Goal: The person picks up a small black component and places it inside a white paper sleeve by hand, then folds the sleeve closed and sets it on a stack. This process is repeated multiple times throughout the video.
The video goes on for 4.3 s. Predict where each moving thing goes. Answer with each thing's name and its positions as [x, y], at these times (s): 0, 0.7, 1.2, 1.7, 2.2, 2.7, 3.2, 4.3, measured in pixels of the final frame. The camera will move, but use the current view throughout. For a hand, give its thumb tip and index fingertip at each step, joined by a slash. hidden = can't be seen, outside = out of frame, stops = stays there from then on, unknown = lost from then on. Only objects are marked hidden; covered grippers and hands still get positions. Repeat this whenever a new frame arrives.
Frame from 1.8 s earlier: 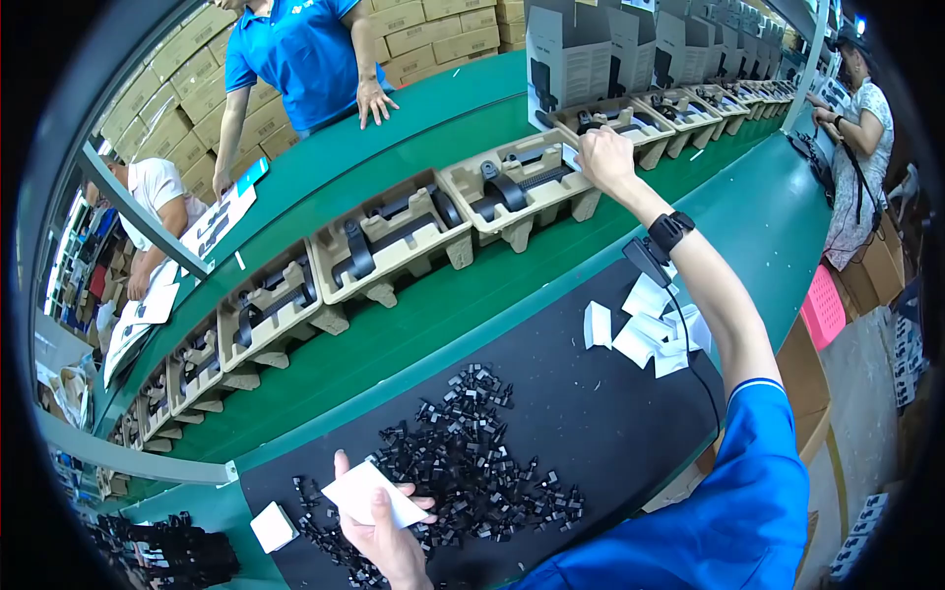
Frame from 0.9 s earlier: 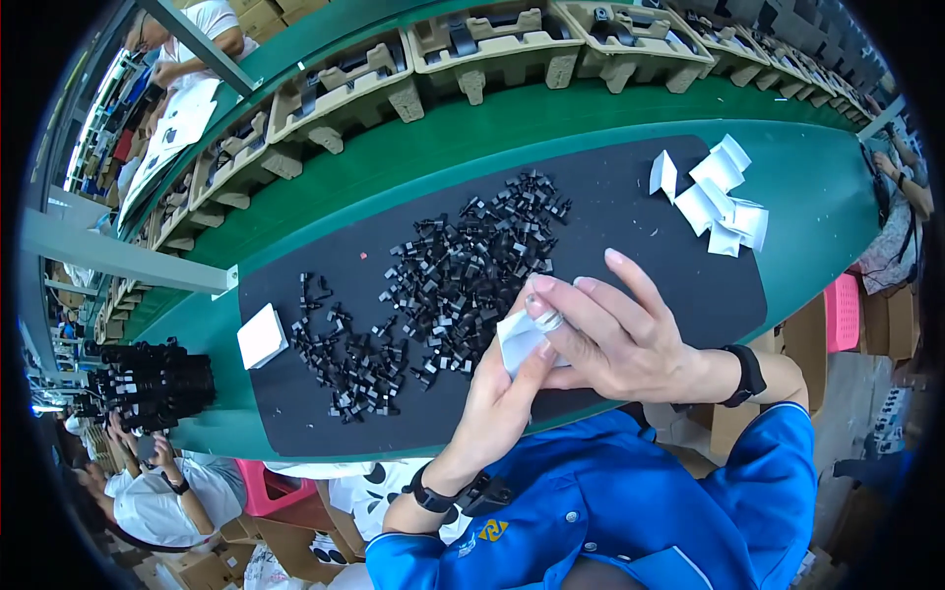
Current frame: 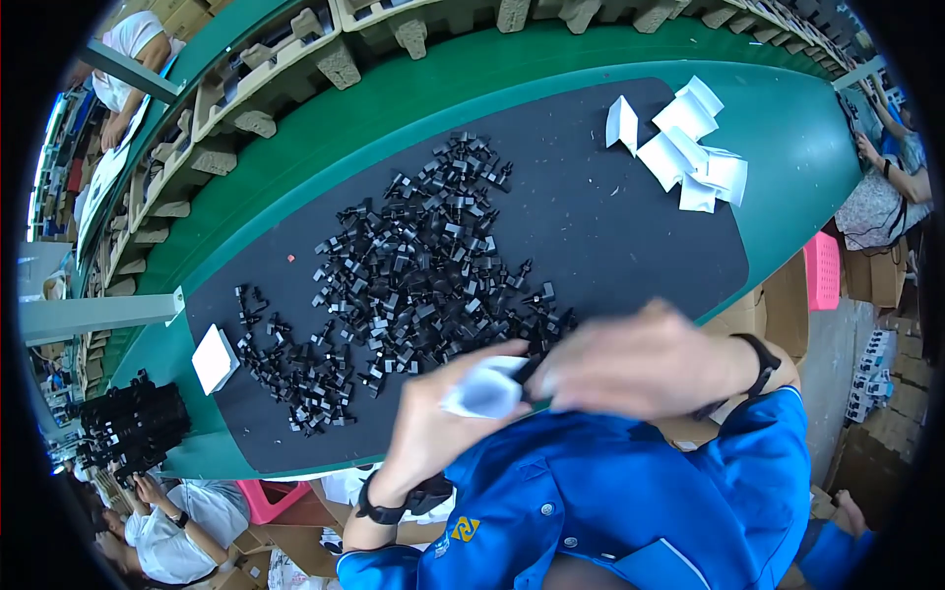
stack of white paper sleeves: [481, 381] [464, 380] [481, 409] [507, 384] [432, 394] [462, 351] [464, 352] [476, 371]
white paper sleeve: [484, 392] [473, 396] [494, 423] [523, 395] [494, 380] [525, 352] [538, 374] [530, 375]
left hand: [526, 410]/[512, 347] [509, 388]/[498, 336] [521, 417]/[512, 355] [553, 408]/[513, 297] [501, 403]/[407, 298] [505, 363]/[450, 289] [514, 379]/[453, 284] [479, 368]/[457, 311]
right hand: [566, 408]/[569, 377] [557, 412]/[533, 395] [576, 428]/[556, 420] [591, 399]/[560, 387] [536, 385]/[524, 331] [557, 359]/[550, 327] [583, 360]/[560, 355] [559, 340]/[568, 329]

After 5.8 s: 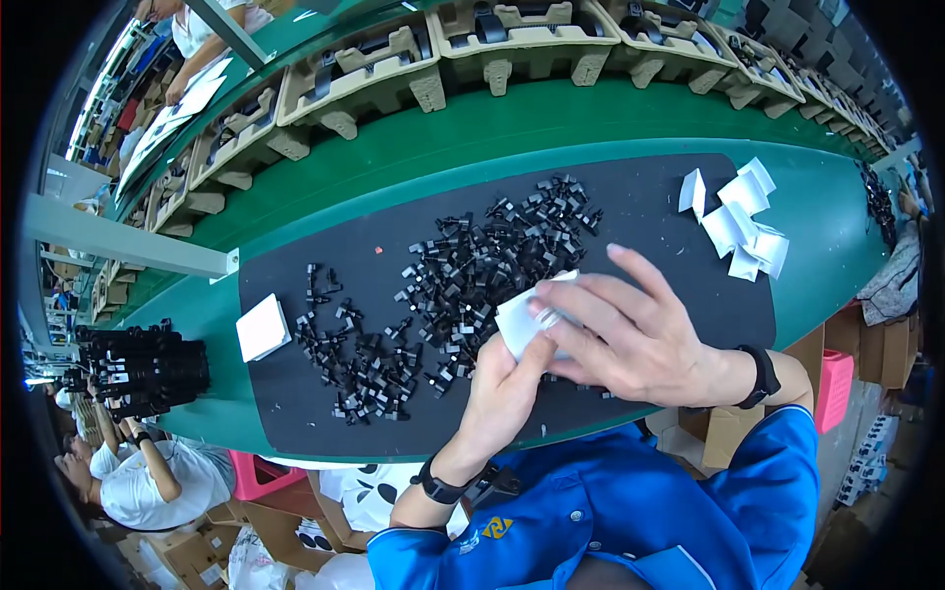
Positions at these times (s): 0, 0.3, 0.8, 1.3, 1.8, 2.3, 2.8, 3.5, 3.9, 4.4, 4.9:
stack of white paper sleeves: [532, 314] [546, 355] [560, 372] [574, 359] [551, 417] [564, 421] [528, 431] [545, 414] [565, 402] [515, 395] [541, 363]
white paper sleeve: [533, 317] [548, 359] [562, 375] [576, 367] [553, 430] [567, 436] [527, 448] [557, 430] [580, 418] [574, 388] [601, 386]
small black component: hidden hidden hidden hidden hidden hidden [587, 302] [575, 437] [576, 418] [577, 395] hidden
left hand: [546, 331]/[562, 308] [564, 363]/[586, 338] [575, 379]/[595, 360] [576, 385]/[591, 366] [580, 452]/[585, 393] [591, 459]/[601, 403] [560, 443]/[569, 408] [579, 416]/[592, 381] [583, 406]/[591, 347] [563, 398]/[470, 317] [570, 377]/[520, 306]
right hand: [565, 368]/[553, 308] [560, 390]/[558, 338] [568, 408]/[576, 348] [597, 382]/[605, 338] [594, 450]/[576, 437] [601, 455]/[580, 452] [605, 324]/[592, 300] [618, 434]/[601, 417] [631, 433]/[615, 413] [609, 410]/[605, 375] [634, 383]/[622, 364]

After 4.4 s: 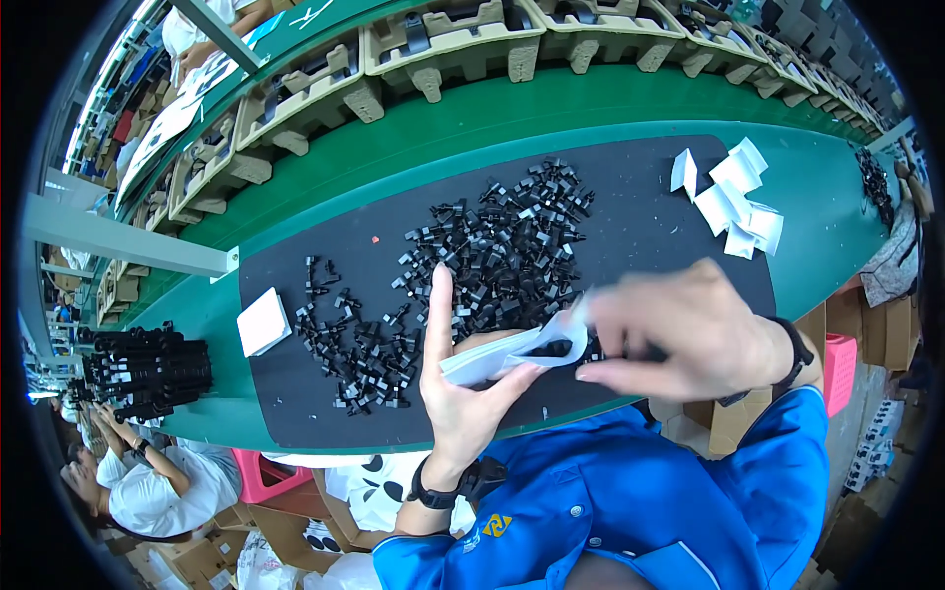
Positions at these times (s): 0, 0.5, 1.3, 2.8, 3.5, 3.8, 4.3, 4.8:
stack of white paper sleeves: [487, 357] [514, 326] [538, 346] [327, 322] [434, 334] [470, 396] [462, 417] [400, 413]
white paper sleeve: [549, 342] [579, 349] [583, 362] [669, 23] hidden hidden hidden hidden
white paper sleeve: hidden hidden hidden hidden [427, 346] [458, 415] [456, 430] [402, 425]
left hand: [539, 361]/[439, 274] [544, 338]/[491, 270] [578, 364]/[500, 278] [337, 314]/[340, 301] [449, 358]/[471, 342] [480, 415]/[499, 395] [490, 455]/[496, 403] [444, 426]/[430, 378]
right hand: [588, 361]/[580, 318] [613, 347]/[599, 324] [607, 367]/[614, 349] [679, 32]/[686, 26] [462, 379]/[428, 319] [492, 429]/[484, 398] [499, 450]/[471, 428] [506, 296]/[487, 282]

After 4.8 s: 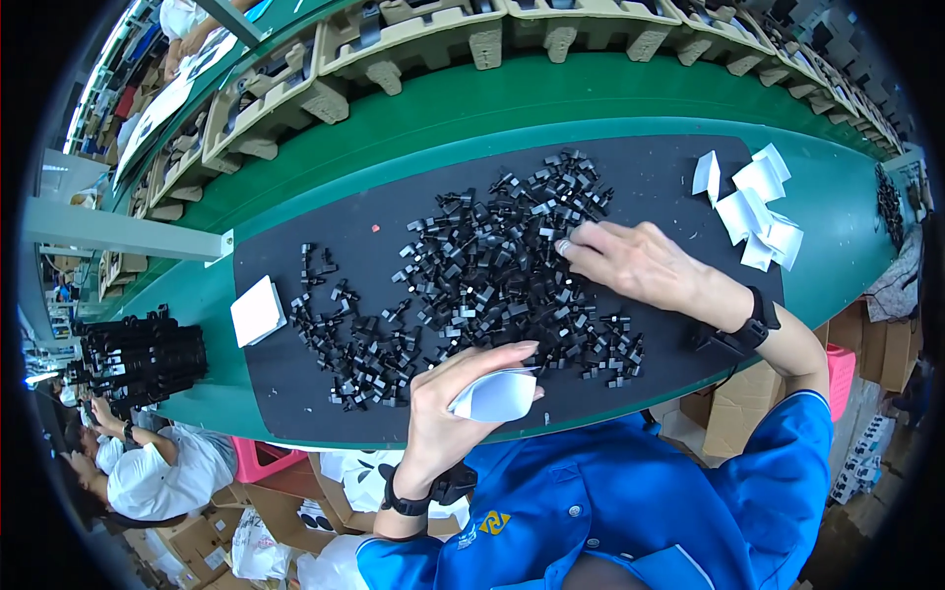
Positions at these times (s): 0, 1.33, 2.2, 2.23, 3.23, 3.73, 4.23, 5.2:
stack of white paper sleeves: [487, 383] [539, 369] [527, 347] [530, 352] [378, 310] [378, 328] [480, 352] [448, 423]
white paper sleeve: [495, 397] [591, 370] [607, 374] [612, 377] [709, 9] [683, 6] hidden hidden
white paper sleeve: hidden hidden hidden hidden hidden hidden [481, 389] [459, 439]
left hand: [531, 396]/[524, 346] [586, 386]/[488, 275] [583, 371]/[507, 274] [585, 374]/[508, 275] [389, 295]/[364, 264] [387, 320]/[397, 290] [499, 393]/[529, 360] [496, 439]/[489, 399]
right hand: [585, 266]/[568, 251] [638, 400]/[605, 367] [647, 367]/[629, 356] [649, 372]/[635, 356] [712, 7]/[723, 10] [685, 25]/[697, 14] [523, 380]/[500, 359] [576, 315]/[553, 301]

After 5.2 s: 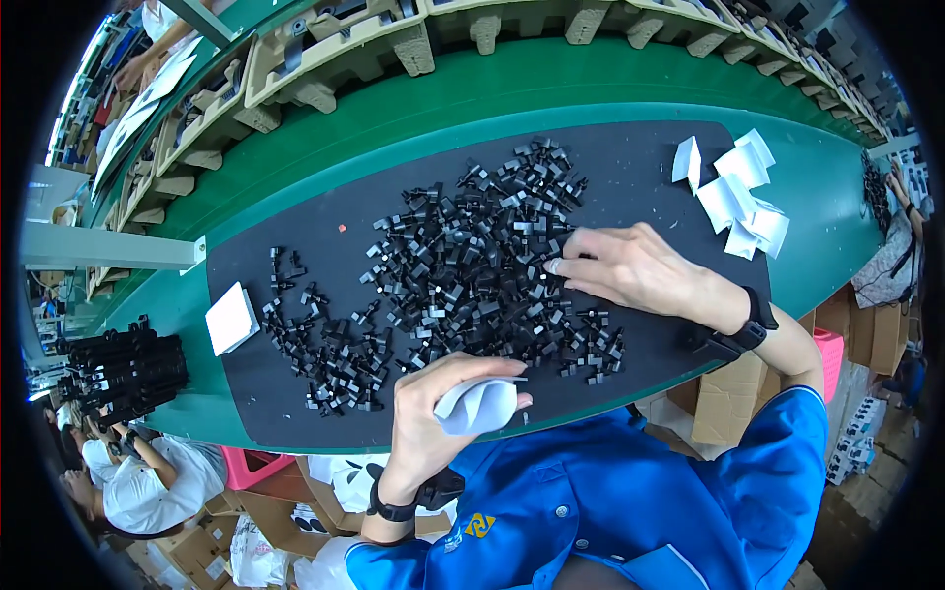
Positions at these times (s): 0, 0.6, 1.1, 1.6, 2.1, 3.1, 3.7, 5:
stack of white paper sleeves: [470, 392] [503, 399] [531, 396] [477, 359] [505, 370] [516, 369] [490, 354] hidden
white paper sleeve: [481, 407] [506, 416] [543, 409] [547, 356] [586, 376] [569, 384] [593, 333] hidden
small black component: [554, 265] [538, 416] hidden hidden hidden hidden hidden hidden
left hand: [518, 405]/[511, 365] [532, 403]/[536, 366] [545, 398]/[558, 350] [530, 375]/[438, 280] [551, 383]/[482, 288] [560, 382]/[528, 316] [482, 342]/[486, 323] [410, 323]/[445, 295]
right hand: [584, 282]/[562, 268] [602, 422]/[579, 409] [615, 423]/[582, 401] [591, 385]/[573, 360] [599, 379]/[591, 353] [591, 381]/[593, 358] [629, 275]/[636, 266] [440, 311]/[419, 256]

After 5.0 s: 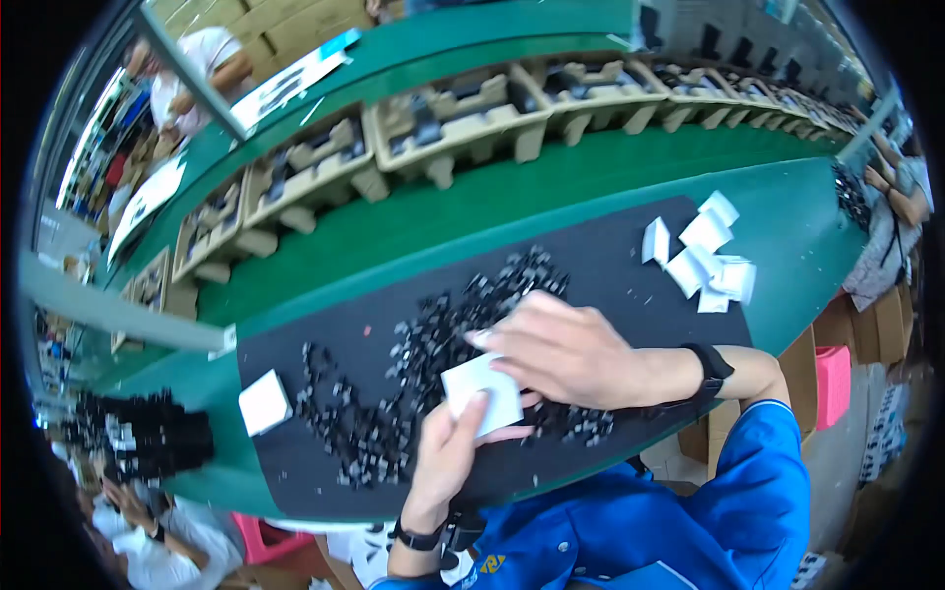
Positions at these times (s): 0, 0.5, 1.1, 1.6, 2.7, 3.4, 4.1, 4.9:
white paper sleeve: [481, 394] [536, 458] [542, 476] [503, 491] [549, 460] [571, 467] [563, 448] [618, 72]
left hand: [477, 395]/[499, 372] [541, 460]/[560, 432] [556, 487]/[563, 440] [527, 468]/[529, 434] [549, 466]/[560, 420] [540, 470]/[554, 446] [555, 457]/[558, 425] [291, 432]/[316, 410]
right hand: [504, 382]/[487, 344] [570, 443]/[558, 435] [573, 486]/[559, 473] [556, 361]/[545, 349] [591, 467]/[563, 452] [590, 466]/[578, 450] [593, 444]/[581, 424] [628, 74]/[639, 78]

